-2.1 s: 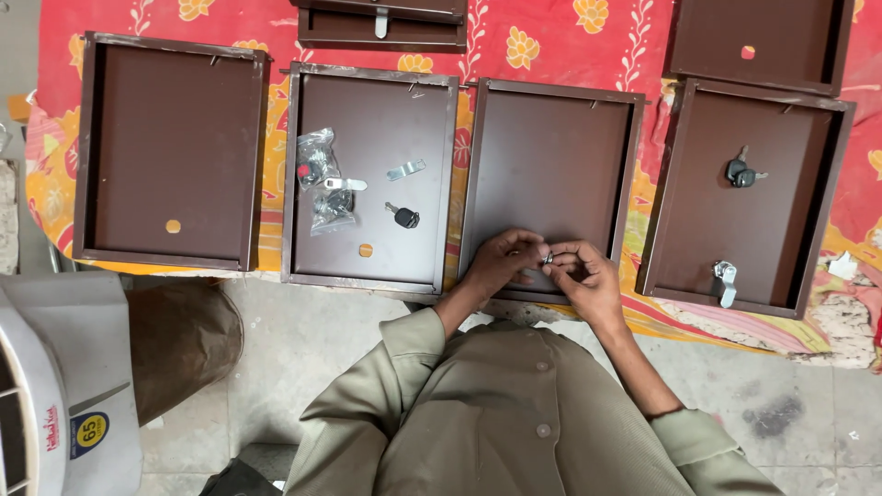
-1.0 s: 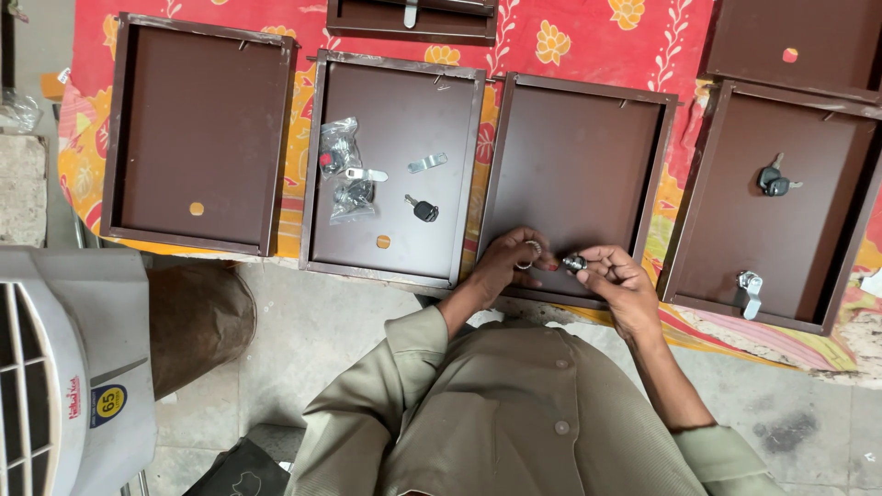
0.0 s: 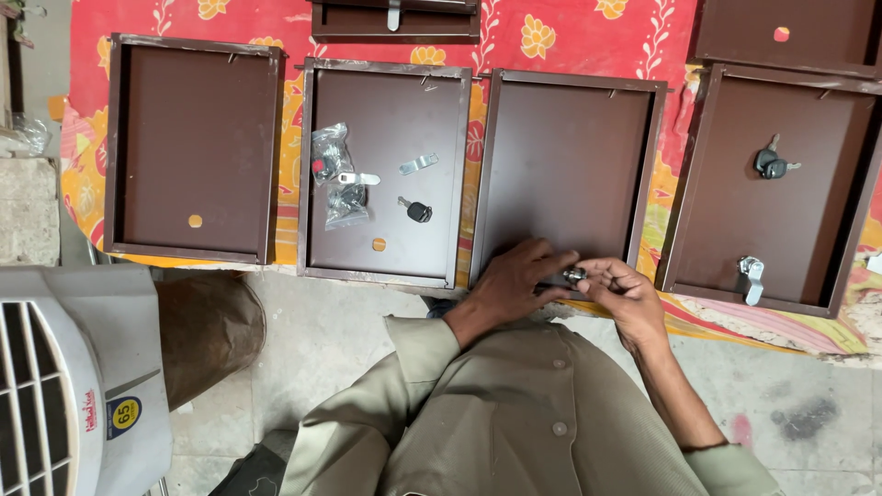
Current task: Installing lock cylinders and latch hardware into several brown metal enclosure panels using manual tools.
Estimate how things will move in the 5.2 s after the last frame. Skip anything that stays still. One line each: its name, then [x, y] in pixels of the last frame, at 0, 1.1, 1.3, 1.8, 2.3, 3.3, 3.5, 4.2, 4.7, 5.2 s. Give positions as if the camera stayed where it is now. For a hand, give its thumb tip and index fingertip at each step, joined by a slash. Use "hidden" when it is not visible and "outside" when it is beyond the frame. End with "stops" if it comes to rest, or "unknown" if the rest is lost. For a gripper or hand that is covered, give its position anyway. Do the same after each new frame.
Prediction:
brown metal panel: [566, 186] [581, 197] [654, 165] [700, 43] [692, 35] [740, 49] [696, 39] [581, 158] [543, 177] [549, 180]
silver lock cylinder: [573, 276] [674, 367] [732, 355] [745, 76] [739, 13] [732, 26] [680, 91] [572, 229] [536, 246] [536, 254]
thin metal washer ring: hidden hidden hidden hidden hidden hidden hidden hidden [503, 224] [588, 277]
left hand: [561, 296]/[567, 255] [533, 310]/[530, 292] [576, 246]/[588, 213] [658, 8]/outside [654, 9]/outside [667, 42]/outside [675, 36]/outside [550, 276]/[550, 260] [505, 228]/[521, 227] [514, 259]/[535, 245]
right hand: [586, 284]/[581, 267] [676, 407]/[693, 363] [719, 375]/[749, 351] [723, 99]/[758, 90] [724, 23]/[755, 24] outside outside [585, 240]/[581, 235] [538, 269]/[533, 259] [538, 276]/[532, 263]

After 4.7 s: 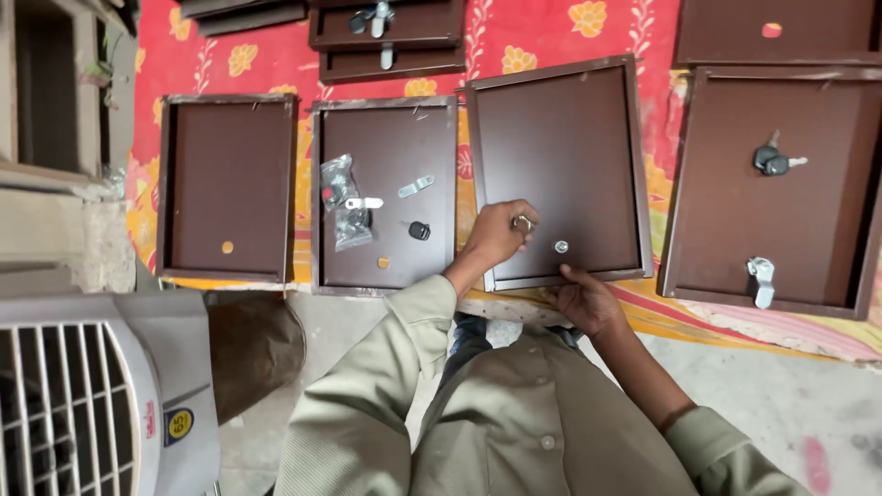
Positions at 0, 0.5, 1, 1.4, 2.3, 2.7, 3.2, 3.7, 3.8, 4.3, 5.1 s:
thin metal washer ring: [522, 223] [613, 270] [613, 270] [599, 265] [572, 254] [578, 256] [575, 257] [567, 254] [569, 253] hidden hidden
metal lock nut: [520, 222] hidden hidden hidden hidden hidden hidden hidden [528, 243] [566, 250] [570, 252]
left hand: [525, 228]/[541, 226] [536, 257]/[556, 242] [629, 250]/[614, 244] [594, 236]/[600, 229] [573, 245]/[569, 240] [574, 254]/[574, 235] [569, 263]/[575, 241] [568, 269]/[576, 240] [550, 252]/[550, 237] [561, 253]/[570, 241] [562, 262]/[566, 253]

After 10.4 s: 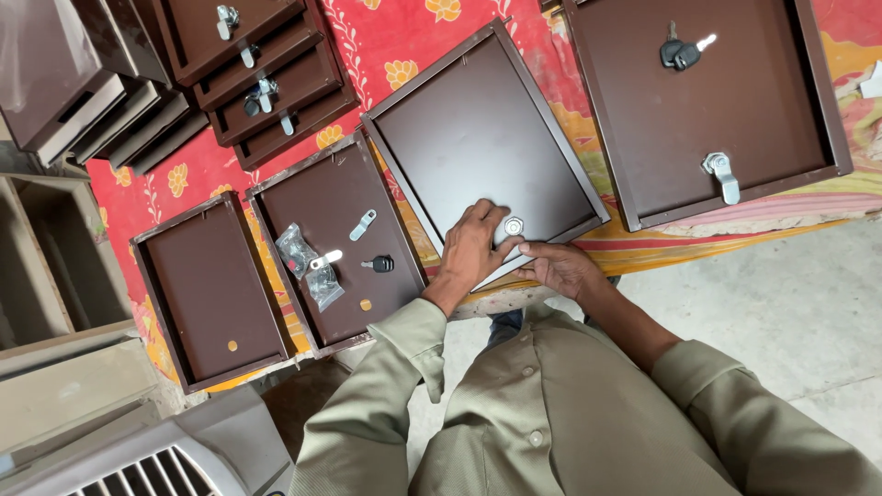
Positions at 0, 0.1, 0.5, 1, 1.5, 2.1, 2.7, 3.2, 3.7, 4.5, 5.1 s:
left hand: [515, 242]/[509, 209] [516, 242]/[512, 214] [511, 237]/[521, 216] [492, 249]/[530, 211] [511, 240]/[521, 218] [518, 236]/[509, 218] [517, 239]/[514, 213] [516, 239]/[515, 216] [500, 245]/[527, 222] [520, 244]/[520, 214] [518, 239]/[518, 220]
right hand: [521, 247]/[518, 239] [523, 245]/[519, 239] [521, 245]/[518, 235] [519, 244]/[512, 237] [532, 227]/[517, 229] stops

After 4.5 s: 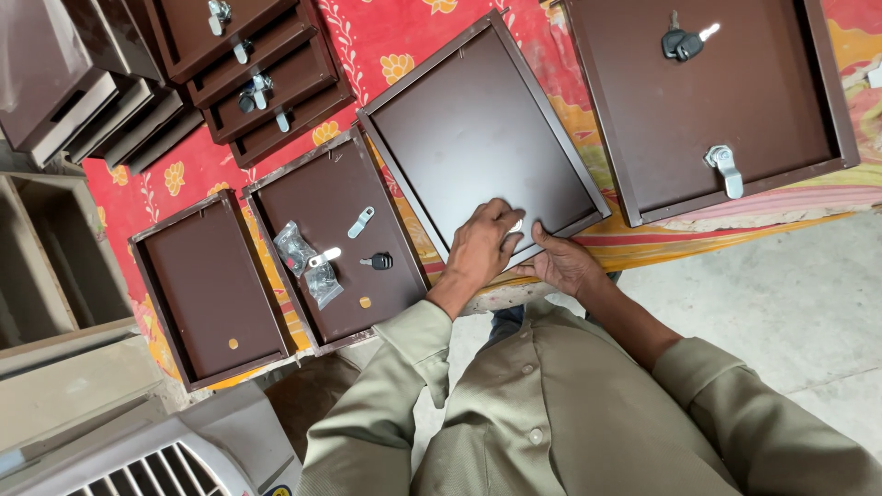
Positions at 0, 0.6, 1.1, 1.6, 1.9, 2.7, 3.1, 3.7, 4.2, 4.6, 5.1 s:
left hand: [517, 238]/[517, 209] [515, 233]/[515, 214] [535, 230]/[520, 211] [514, 237]/[533, 210] [527, 234]/[520, 214] [528, 231]/[521, 212] [526, 234]/[521, 212] [518, 250]/[537, 203] [520, 236]/[524, 211] [527, 231]/[518, 212] [530, 230]/[517, 217]
right hand: [533, 221]/[516, 220] [532, 227]/[524, 223] [547, 226]/[546, 219] [538, 238]/[540, 231] [535, 240]/[533, 230] stops

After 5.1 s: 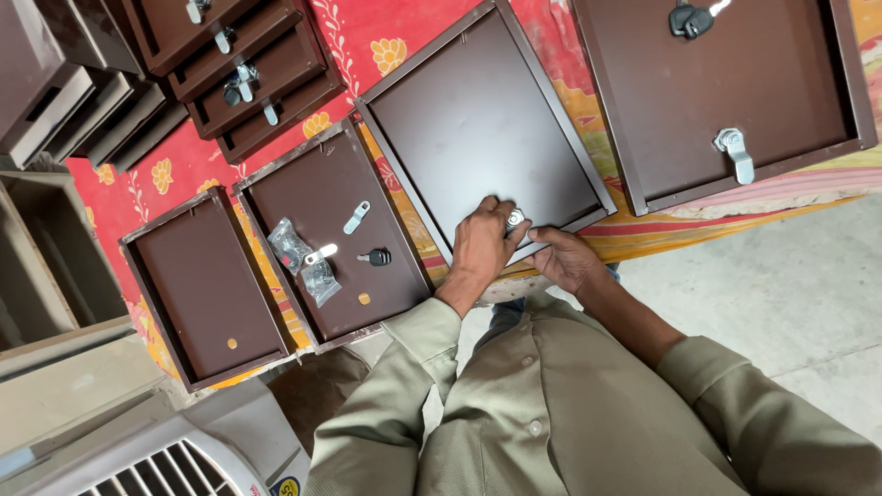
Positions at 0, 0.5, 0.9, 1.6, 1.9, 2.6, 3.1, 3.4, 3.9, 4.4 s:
silver lock cylinder: [515, 216] [516, 217] [517, 216] [517, 214] [516, 217] [518, 216] [516, 214] [524, 215] [529, 206] [533, 198]
left hand: [526, 224]/[513, 211] [523, 225]/[516, 208] [505, 232]/[526, 217] [504, 235]/[525, 212] [523, 231]/[508, 202] [514, 237]/[524, 193] [519, 225]/[507, 196] [526, 230]/[517, 201] [513, 221]/[526, 207] [530, 207]/[516, 193]
right hand: [531, 232]/[525, 222] [530, 233]/[526, 222] [530, 234]/[524, 222] [533, 234]/[527, 223] [533, 232]/[530, 221] [535, 231]/[530, 218] [535, 231]/[530, 216] [543, 231]/[539, 215] [544, 230]/[537, 214] [546, 213]/[543, 207]

